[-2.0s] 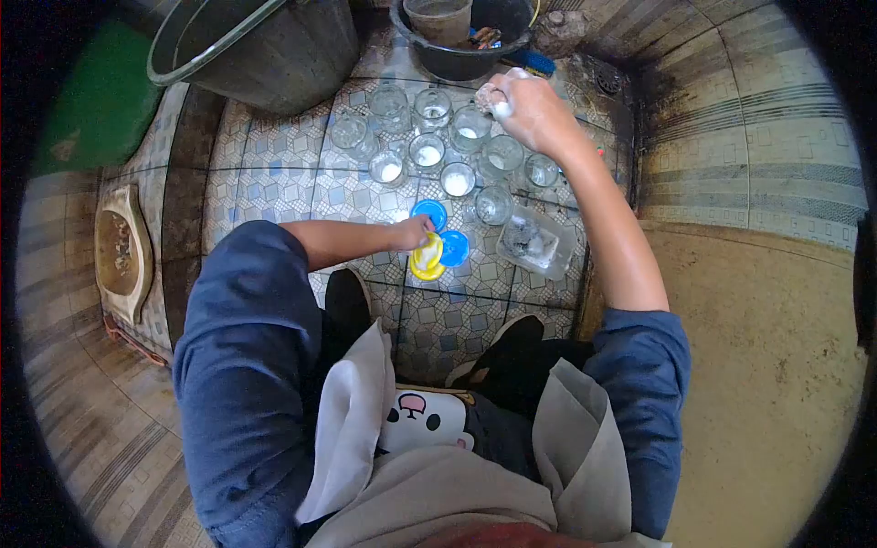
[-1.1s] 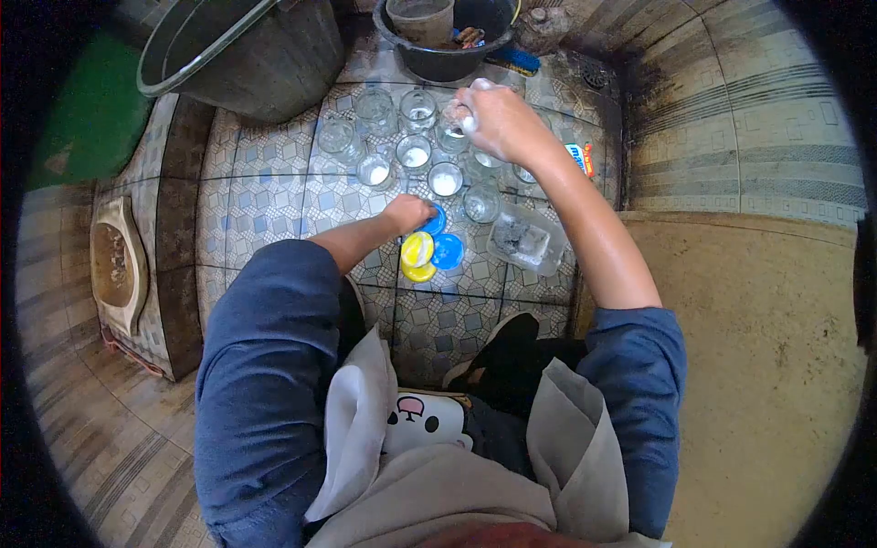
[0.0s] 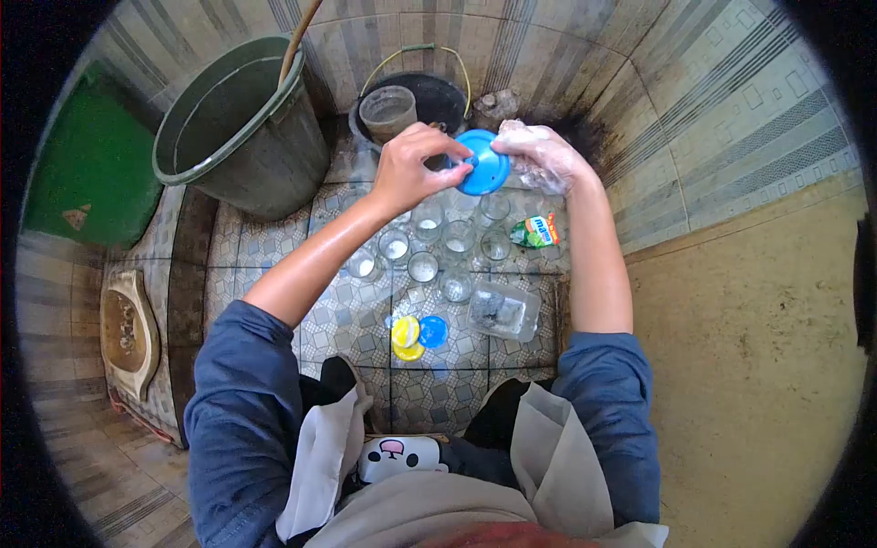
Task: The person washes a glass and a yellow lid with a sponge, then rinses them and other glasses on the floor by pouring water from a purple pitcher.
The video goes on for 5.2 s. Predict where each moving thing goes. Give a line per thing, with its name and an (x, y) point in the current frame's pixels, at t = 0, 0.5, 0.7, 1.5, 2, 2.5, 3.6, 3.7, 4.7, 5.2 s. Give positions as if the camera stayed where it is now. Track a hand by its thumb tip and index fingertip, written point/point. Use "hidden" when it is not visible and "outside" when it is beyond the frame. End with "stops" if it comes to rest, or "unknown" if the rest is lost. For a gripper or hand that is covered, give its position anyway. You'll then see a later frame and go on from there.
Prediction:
blue lid with knob: (480, 162) (474, 132) (473, 131) (503, 125) (495, 119) (495, 155) (531, 277) (521, 278) (495, 186) (438, 127)
soapy mesh sponge: (539, 173) (519, 152) (518, 137) (508, 167) (504, 177) (523, 166) (539, 267) (535, 269) (509, 192) (501, 236)
left hand: (465, 171)/(462, 157) (451, 113)/(485, 104) (450, 111)/(486, 102) (444, 95)/(522, 64) (443, 97)/(501, 87) (477, 150)/(483, 135) (471, 177)/(469, 170) (469, 177)/(469, 170) (468, 185)/(461, 177) (437, 172)/(418, 169)
right hand: (495, 145)/(501, 150) (505, 112)/(505, 114) (536, 101)/(528, 96) (500, 177)/(505, 179) (502, 173)/(513, 176) (519, 131)/(510, 139) (530, 272)/(539, 274) (525, 274)/(532, 272) (497, 177)/(495, 183) (497, 240)/(504, 246)

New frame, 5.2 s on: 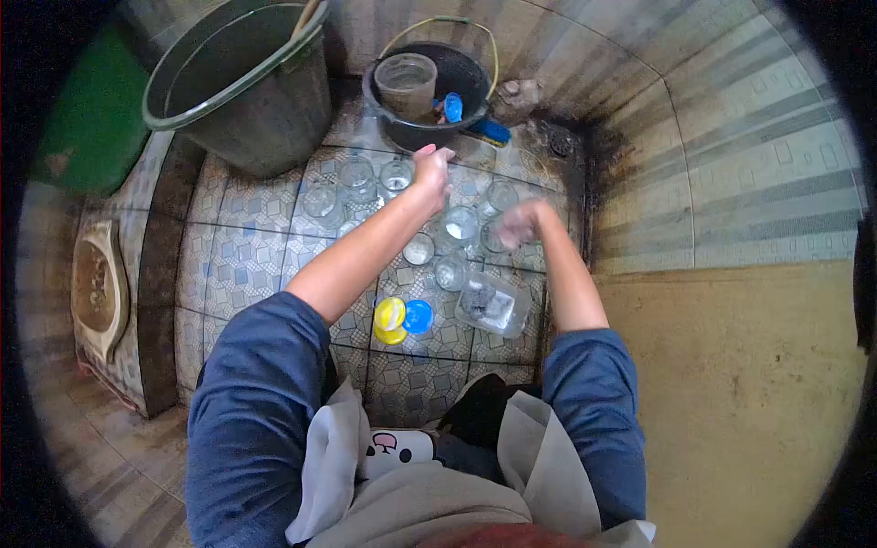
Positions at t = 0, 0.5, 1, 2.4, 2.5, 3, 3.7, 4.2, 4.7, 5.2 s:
soapy mesh sponge: (507, 230) (476, 309) stops
purple pitcher: hidden hidden (231, 92) outside outside (516, 170) (441, 167) (427, 107) (441, 74) (413, 81)
left hand: (454, 153)/(432, 146) (220, 37)/(231, 29) (233, 85)/(239, 79) outside outside (483, 141)/(487, 130) (432, 118)/(439, 105) (382, 102)/(379, 105) (409, 125)/(407, 129) (425, 142)/(425, 129)
right hand: (498, 231)/(504, 239) (404, 154)/(404, 140) (263, 37)/(268, 32) (368, 78)/(369, 77) (398, 87)/(393, 95) (475, 178)/(468, 172) (559, 153)/(481, 179) (456, 175)/(453, 171) (451, 161)/(455, 148) (435, 176)/(436, 161)

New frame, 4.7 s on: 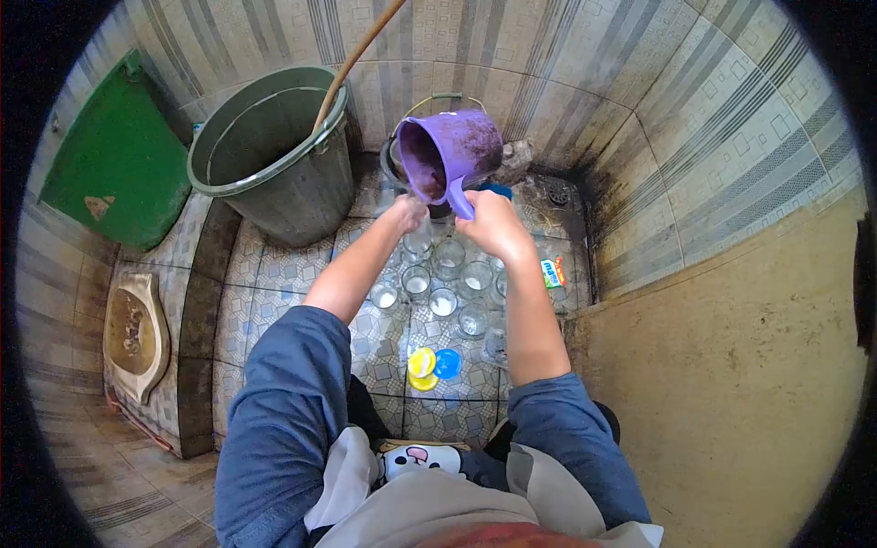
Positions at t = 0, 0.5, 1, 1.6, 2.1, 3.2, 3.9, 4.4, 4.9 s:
purple pitcher: (447, 155) (428, 163) (467, 137) (247, 124) (240, 133) hidden hidden hidden hidden
clear glass mug: (357, 269) (357, 269) (357, 269) (357, 269) (348, 272) hidden hidden hidden outside
left hand: (424, 195)/(423, 198) (439, 208)/(437, 197) (399, 244)/(400, 229) (292, 213)/(295, 206) (365, 280)/(341, 261) unknown
right hand: (461, 220)/(463, 210) (451, 233)/(451, 221) (462, 204)/(475, 187) (285, 136)/(283, 122) (280, 142)/(278, 132) (87, 81)/(90, 82) unknown

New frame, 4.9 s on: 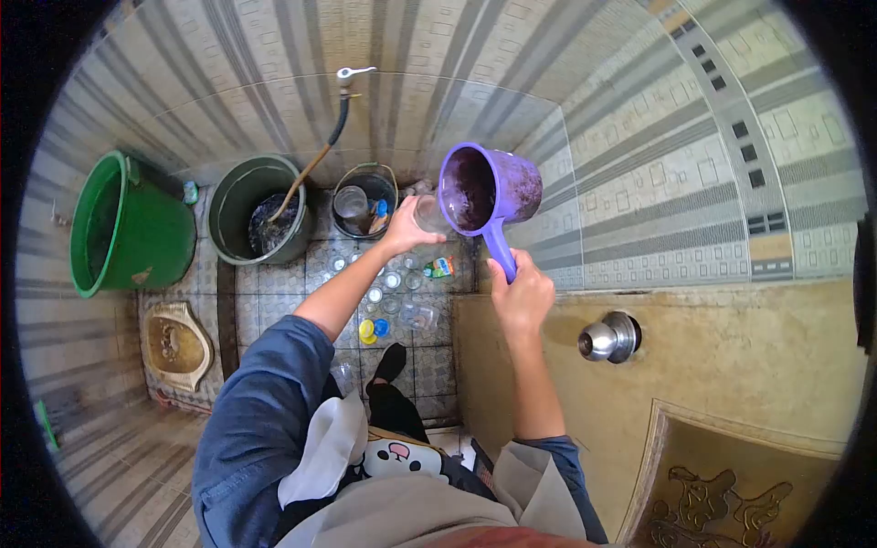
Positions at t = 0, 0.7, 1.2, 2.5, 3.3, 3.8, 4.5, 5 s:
purple pitcher: (486, 189) (472, 184) (435, 158) (416, 157) (442, 170) (375, 180) (159, 208) (99, 232)
clear glass mug: (430, 215) (420, 202) (396, 194) (377, 196) (356, 200) (317, 242) (179, 319) (122, 339)
left hand: (441, 238)/(431, 198) (408, 174)/(437, 181) (412, 211)/(405, 181) (392, 220)/(378, 184) (373, 202)/(355, 184) (334, 226)/(355, 237) (211, 321)/(201, 331) (163, 339)/(155, 349)
right hand: (496, 260)/(510, 255) (480, 252)/(493, 247) (444, 223)/(457, 216) (431, 234)/(443, 223) (448, 246)/(457, 237) (391, 242)/(399, 236) (182, 231)/(186, 223) (111, 237)/(113, 231)

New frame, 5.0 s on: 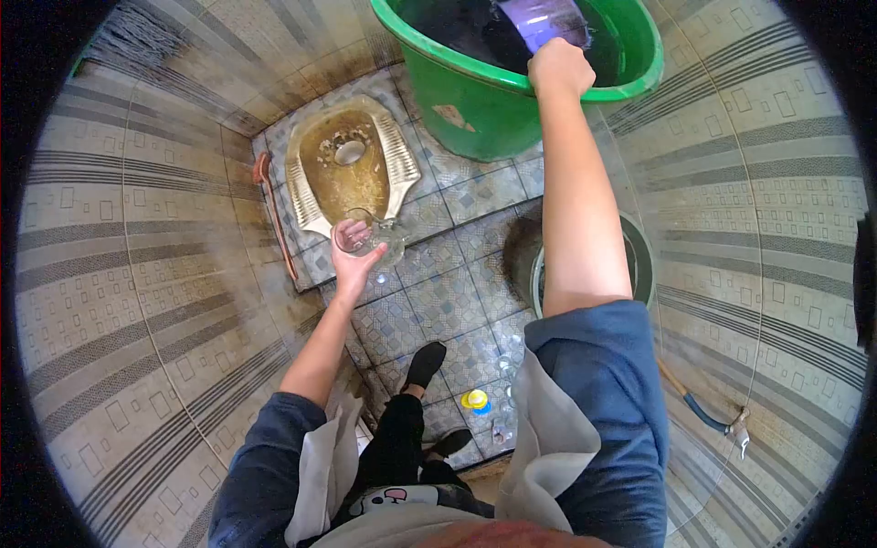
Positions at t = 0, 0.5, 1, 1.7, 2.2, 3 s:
purple pitcher: (544, 21) (602, 29) (776, 356) (607, 416) (591, 434) (550, 423)
clear glass mug: (367, 238) (329, 321) (459, 515) (450, 364) (429, 344) (464, 391)
left hand: (386, 245)/(354, 221) (352, 276)/(319, 252) (415, 369)/(381, 343) (425, 327)/(407, 316) (415, 304)/(394, 297) (504, 379)/(514, 364)
right hand: (545, 59)/(551, 58) (630, 50)/(623, 60) (767, 409)/(756, 396) (594, 457)/(595, 452) (577, 472)/(577, 467) (538, 452)/(542, 450)

